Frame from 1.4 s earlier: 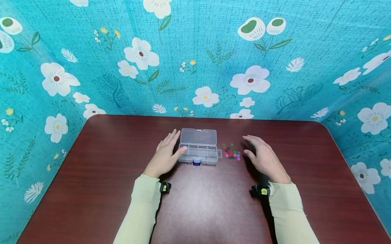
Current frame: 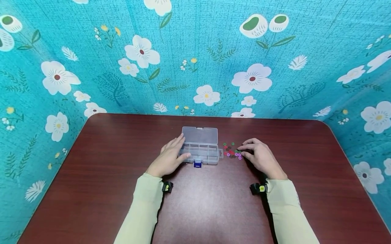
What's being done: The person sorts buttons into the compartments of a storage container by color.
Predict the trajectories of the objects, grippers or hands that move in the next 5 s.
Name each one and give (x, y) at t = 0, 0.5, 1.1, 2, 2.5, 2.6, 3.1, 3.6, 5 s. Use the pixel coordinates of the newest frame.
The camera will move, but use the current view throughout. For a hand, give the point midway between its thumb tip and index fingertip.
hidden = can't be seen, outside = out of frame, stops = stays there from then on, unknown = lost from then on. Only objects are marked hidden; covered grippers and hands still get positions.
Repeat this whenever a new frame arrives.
small green button: (239, 152) (239, 152) (239, 152) (240, 152) (240, 152) (240, 152) (239, 151) (235, 149) (217, 147)
right hand: (244, 151) (244, 151) (244, 151) (244, 153) (245, 153) (245, 152) (244, 151) (239, 151) (221, 148)

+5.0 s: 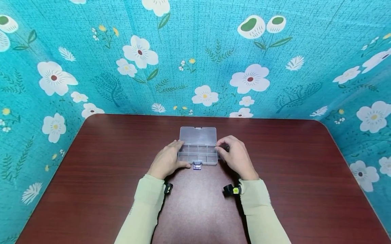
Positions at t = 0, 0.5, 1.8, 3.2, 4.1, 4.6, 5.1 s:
right hand: (220, 148) (214, 149) (215, 149) (221, 144) (232, 141) (237, 140) (235, 143)

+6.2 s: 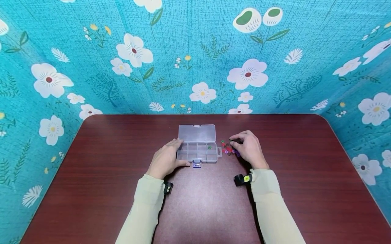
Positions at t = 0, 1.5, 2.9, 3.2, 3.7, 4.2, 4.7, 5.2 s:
small green button: (230, 141) (231, 142) (229, 141) (229, 140) (227, 140) (224, 140) (220, 141) (217, 142)
right hand: (235, 141) (236, 143) (235, 141) (235, 140) (233, 140) (229, 140) (225, 141) (222, 143)

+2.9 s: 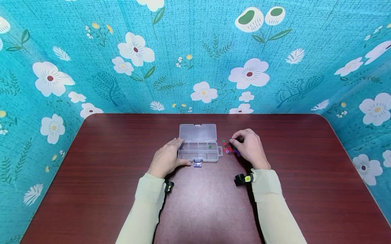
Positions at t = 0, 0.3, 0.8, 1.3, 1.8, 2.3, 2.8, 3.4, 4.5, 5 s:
small green button: (230, 140) (230, 140) (228, 140) (225, 140) (221, 141) (218, 142) (217, 142) (215, 144) stops
right hand: (236, 140) (236, 140) (234, 140) (230, 140) (226, 141) (223, 142) (221, 143) (218, 145) stops

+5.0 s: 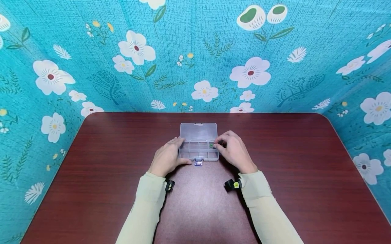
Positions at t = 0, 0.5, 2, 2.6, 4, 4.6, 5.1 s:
right hand: (218, 145) (218, 145) (230, 137) (236, 137) (240, 145) stops

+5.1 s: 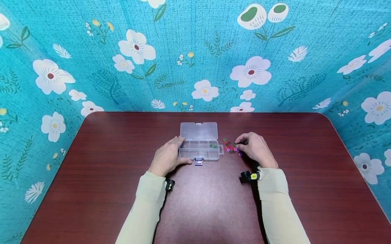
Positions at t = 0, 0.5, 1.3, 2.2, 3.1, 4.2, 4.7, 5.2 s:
small green button: (235, 145) (235, 146) (234, 144) (230, 141) (221, 142) (215, 144) stops
right hand: (241, 145) (241, 146) (239, 144) (235, 141) (225, 142) (220, 145) (219, 145) (222, 139)

